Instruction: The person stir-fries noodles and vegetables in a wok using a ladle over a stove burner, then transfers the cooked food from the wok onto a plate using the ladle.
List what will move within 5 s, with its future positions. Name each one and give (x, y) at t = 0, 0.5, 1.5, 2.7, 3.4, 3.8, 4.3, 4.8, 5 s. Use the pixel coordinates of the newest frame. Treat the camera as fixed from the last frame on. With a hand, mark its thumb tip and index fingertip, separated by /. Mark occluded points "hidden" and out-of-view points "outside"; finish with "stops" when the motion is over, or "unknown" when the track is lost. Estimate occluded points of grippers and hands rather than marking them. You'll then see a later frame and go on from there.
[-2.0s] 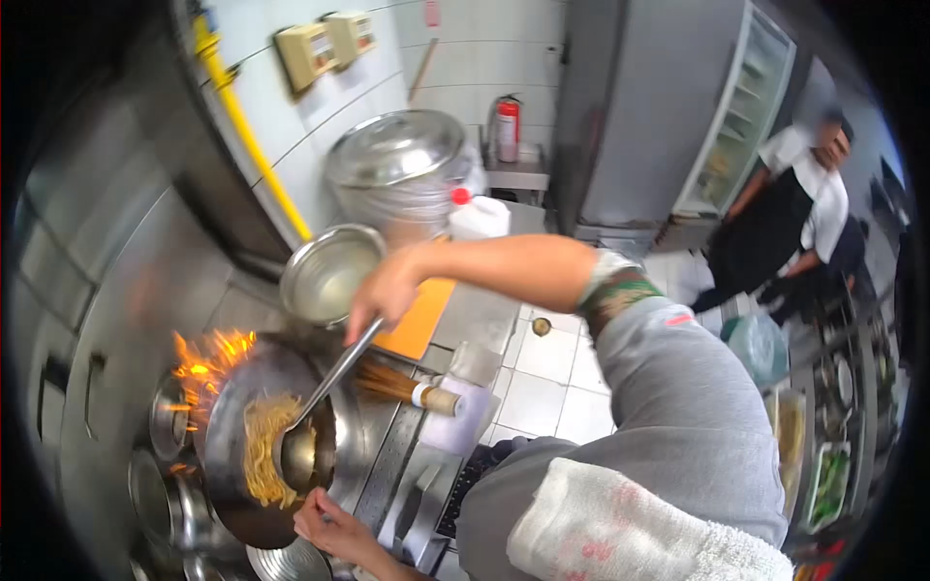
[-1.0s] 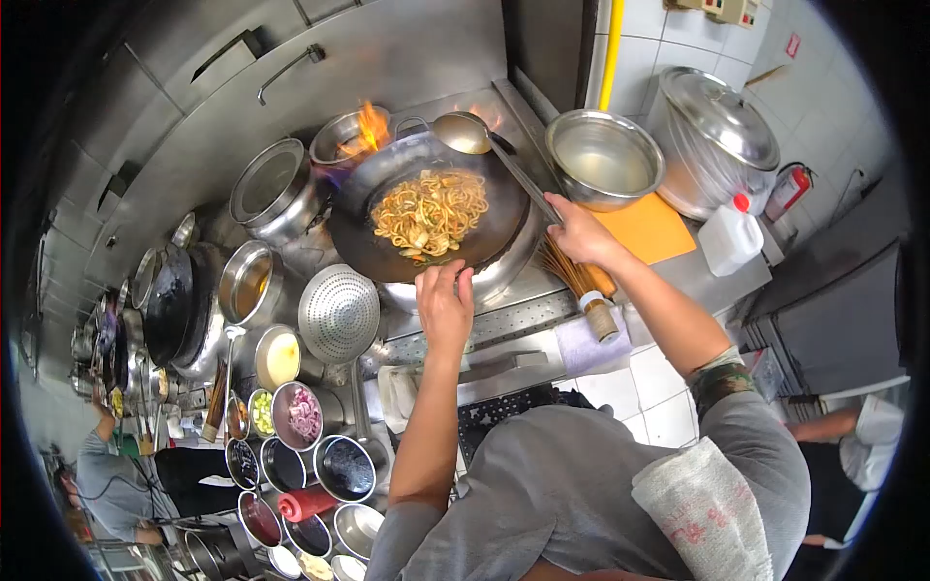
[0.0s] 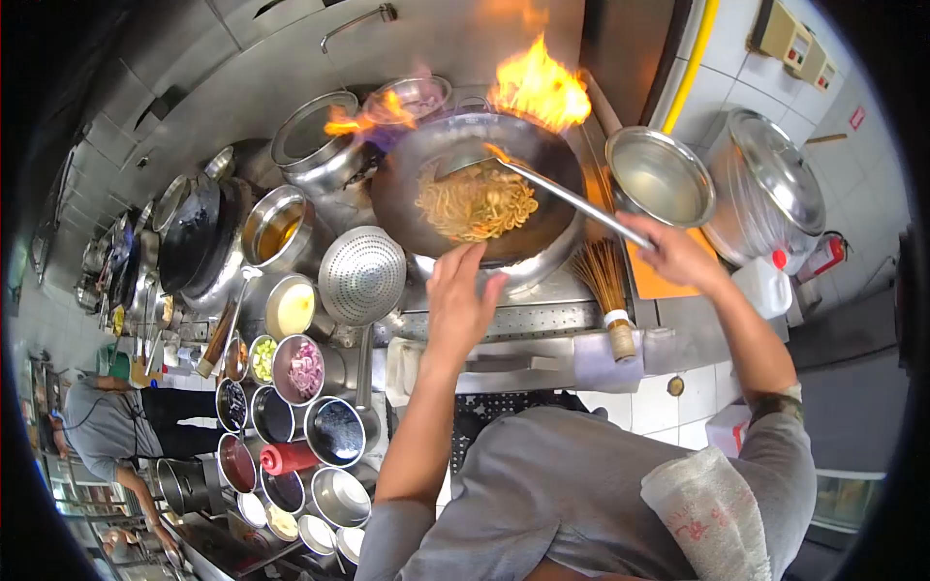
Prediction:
black wok: (477, 189) (480, 197) (477, 218) (473, 204) (471, 200) (469, 205) (464, 193) (477, 183) (477, 183)
metal ladle with wooden handle: (555, 190) (572, 195) (578, 195) (578, 220) (574, 212) (576, 216) (576, 199) (568, 194) (567, 215)
stir-fried noodles and vegetables: (477, 203) (469, 167) (452, 155) (456, 213) (454, 211) (451, 214) (451, 210) (473, 191) (470, 193)
left hand: (500, 272)/(485, 253) (514, 323)/(509, 323) (512, 346)/(505, 346) (514, 298)/(509, 295) (517, 290)/(510, 288) (511, 290)/(503, 286) (505, 279)/(497, 276) (491, 291)/(481, 266) (462, 316)/(452, 295)
right hand: (635, 254)/(618, 218) (659, 244)/(632, 213) (671, 237)/(643, 207) (674, 249)/(648, 221) (662, 242)/(637, 217) (666, 244)/(638, 216) (665, 250)/(646, 218) (588, 243)/(589, 206) (602, 272)/(595, 233)

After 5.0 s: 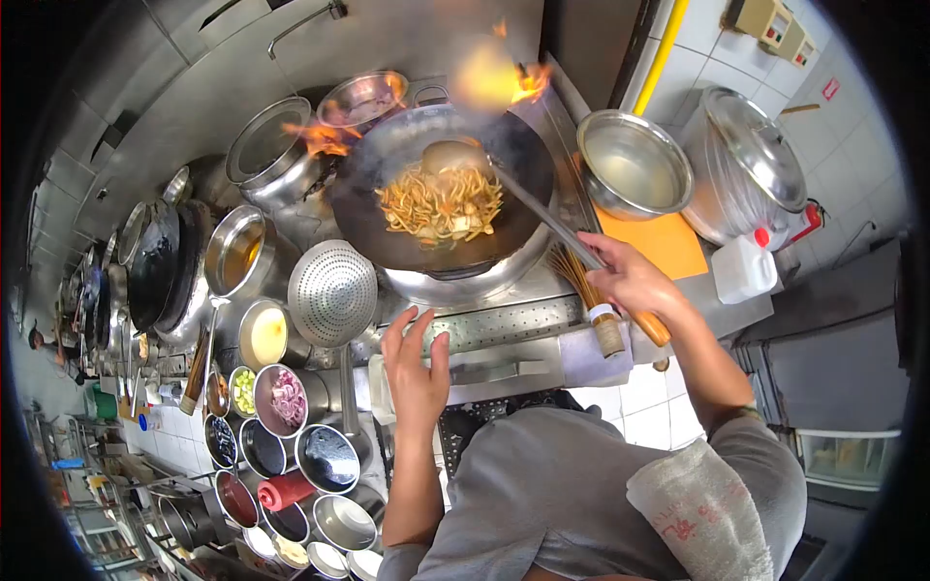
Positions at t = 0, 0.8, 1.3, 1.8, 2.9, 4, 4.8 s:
black wok: (443, 189) (445, 195) (452, 232) (449, 234) (442, 199) stops
metal ladle with wooden handle: (543, 215) (549, 201) (548, 193) (555, 193) (547, 191) (558, 179) (508, 196)
stir-fried noodles and vegetables: (439, 203) (446, 223) (432, 175) (426, 156) (437, 178) (442, 201) (438, 212)
left hand: (443, 337)/(429, 315) (486, 283)/(474, 276) (506, 361)/(495, 361) (494, 352)/(484, 351) (481, 310)/(475, 308) (466, 312)/(432, 274) (455, 316)/(437, 289)
right hand: (585, 273)/(575, 232) (632, 247)/(608, 210) (654, 233)/(625, 205) (655, 226)/(631, 199) (626, 221)/(603, 196) (589, 254)/(589, 218) (539, 243)/(531, 210)

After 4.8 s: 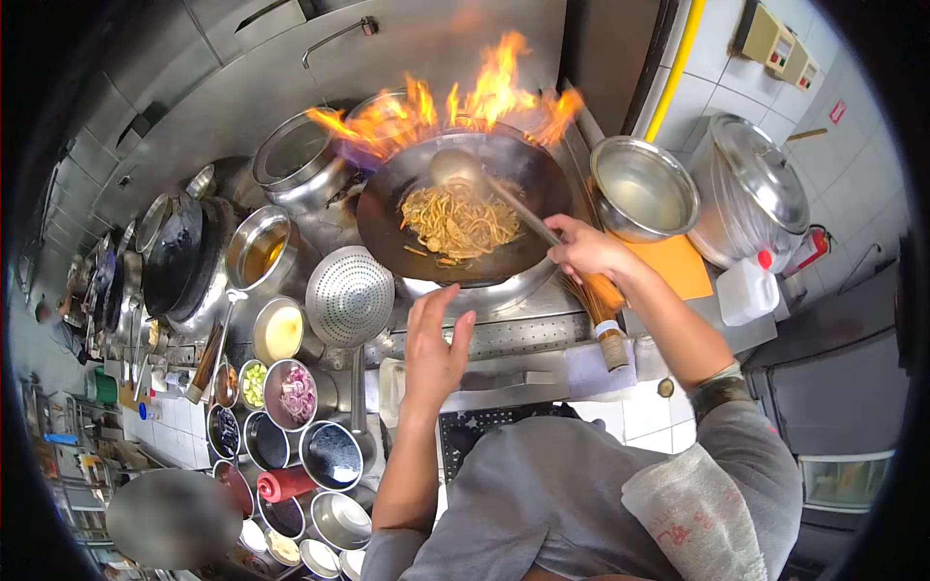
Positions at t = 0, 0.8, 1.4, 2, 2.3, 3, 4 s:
black wok: (465, 208) (469, 219) (462, 232) (464, 218) (458, 228) (463, 219) (461, 209)
metal ladle with wooden handle: (523, 212) (560, 215) (578, 226) (557, 213) (568, 231) (567, 233) (577, 212)
stir-fried noodles and vegetables: (459, 221) (450, 183) (448, 176) (454, 187) (449, 233) (456, 233) (462, 219)
left hand: (470, 316)/(455, 290) (503, 342)/(497, 341) (502, 359)/(493, 357) (498, 343)/(493, 342) (494, 304)/(487, 302) (504, 300)/(495, 298) (496, 289)/(488, 279)
right hand: (551, 256)/(544, 227) (645, 258)/(625, 229) (669, 266)/(648, 239) (644, 258)/(626, 228) (654, 251)/(630, 226) (663, 260)/(639, 236) (622, 289)/(616, 258)

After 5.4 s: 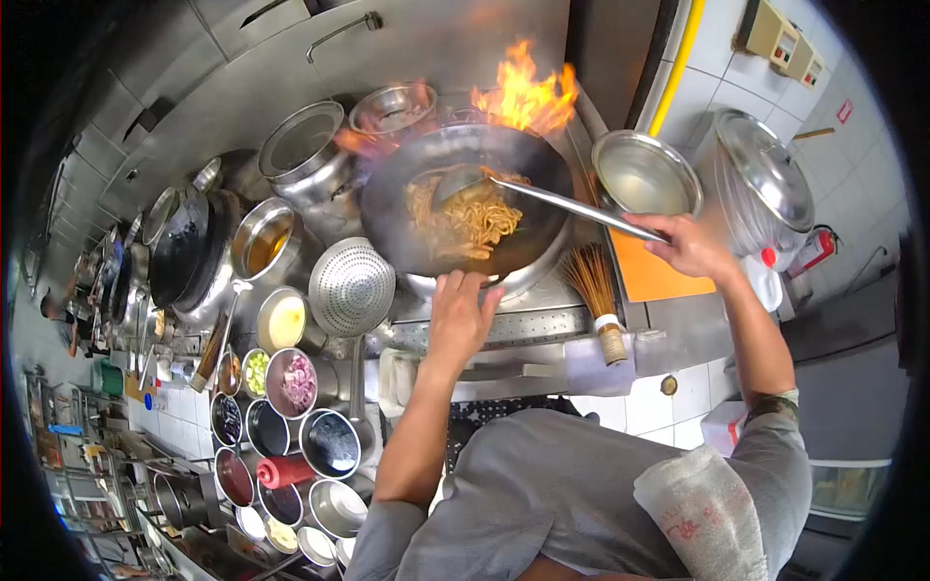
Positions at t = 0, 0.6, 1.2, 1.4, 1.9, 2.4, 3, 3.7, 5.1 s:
black wok: (466, 203) (465, 228) (464, 216) (463, 210) (464, 209) (463, 192) (463, 192) (469, 193) (444, 215)
metal ladle with wooden handle: (558, 200) (577, 220) (568, 234) (549, 215) (555, 206) (574, 196) (553, 192) (547, 205) (564, 202)
stir-fried noodles and vegetables: (465, 215) (475, 256) (456, 218) (454, 177) (450, 168) (459, 201) (459, 201) (468, 207) (433, 207)
folded off-white cloth: (398, 378) (398, 378) (398, 378) (398, 378) (398, 378) (398, 378) (398, 375) (466, 290) (489, 310)
left hand: (499, 300)/(486, 290) (494, 302)/(484, 301) (498, 296)/(489, 297) (496, 339)/(488, 339) (496, 345)/(485, 344) (417, 333)/(389, 310) (395, 370)/(396, 364) (463, 266)/(471, 269) (478, 274)/(491, 278)
right hand: (651, 254)/(628, 224) (668, 250)/(646, 226) (671, 256)/(643, 234) (646, 258)/(624, 229) (646, 246)/(627, 217) (601, 266)/(602, 232) (590, 254)/(586, 215) (625, 260)/(610, 226) (667, 215)/(639, 200)

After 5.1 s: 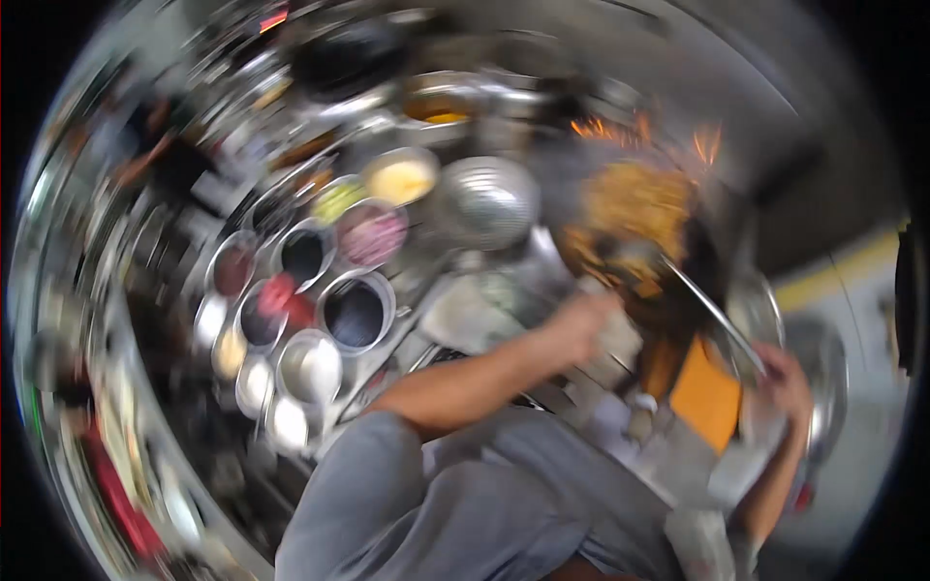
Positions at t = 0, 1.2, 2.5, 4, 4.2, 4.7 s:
black wok: (628, 229) (645, 240) (629, 247) (590, 272) (541, 310) (462, 401)
metal ladle with wooden handle: (703, 301) (718, 313) (680, 328) (657, 342) (646, 320) (580, 351)
stir-fried noodles and vegetables: (632, 218) (648, 227) (623, 256) (570, 280) (518, 294) (419, 345)
folded off-white cloth: (612, 334) (575, 346) (561, 353) (531, 388) (514, 461) (520, 530)
left hand: (616, 297)/(620, 308) (571, 328)/(580, 324) (574, 330)/(577, 330) (540, 360)/(551, 358) (531, 421)/(537, 389) (521, 493)/(499, 456)
right hand: (757, 378)/(750, 350) (714, 420)/(720, 395) (692, 367)/(675, 358) (699, 405)/(670, 396) (709, 384)/(677, 373) (684, 365)/(641, 383)

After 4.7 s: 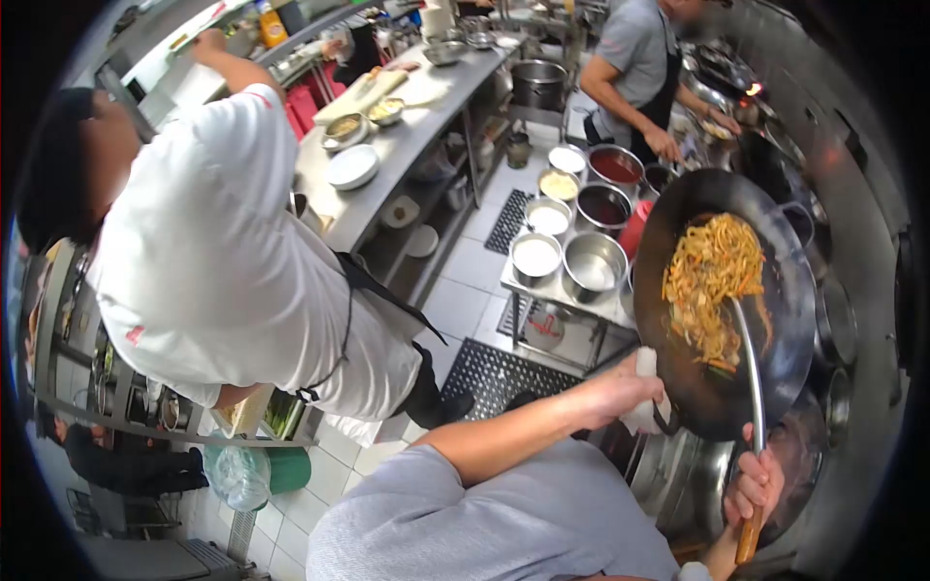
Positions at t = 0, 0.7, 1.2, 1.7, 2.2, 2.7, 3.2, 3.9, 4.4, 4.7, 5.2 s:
black wok: (724, 302) (758, 422) (775, 428) (771, 435) (770, 434) (759, 397) (574, 235) (369, 229) (375, 220) (372, 227) (370, 232)
metal ladle with wooden handle: (753, 370) (757, 487) (742, 514) (741, 503) (746, 500) (761, 475) (673, 275) (391, 167) (361, 91) (353, 81) (365, 122)
stir-fried noodles and vegetables: (711, 283) (757, 414) (764, 427) (766, 427) (769, 426) (757, 390) (567, 214) (349, 211) (371, 231) (366, 237) (365, 242)
folded off-white cloth: (645, 397) (690, 444) (702, 450) (699, 441) (695, 443) (685, 420) (509, 354) (379, 307) (391, 293) (391, 300) (393, 304)
left hand: (658, 391)/(671, 365) (706, 442)/(708, 444) (722, 443)/(720, 445) (711, 446)/(711, 451) (709, 443)/(707, 450) (703, 413)/(706, 420) (511, 339)/(523, 331) (373, 292)/(383, 289) (383, 281)/(392, 280) (382, 290)/(394, 288) (385, 294)/(393, 293)
right hand: (767, 450)/(750, 427) (735, 540)/(728, 523) (717, 560)/(716, 537) (713, 550)/(714, 526) (720, 542)/(720, 523) (741, 533)/(740, 513) (709, 361)/(683, 332) (434, 167)/(411, 178) (393, 79)/(374, 95) (376, 69)/(362, 83) (379, 128)/(388, 123)

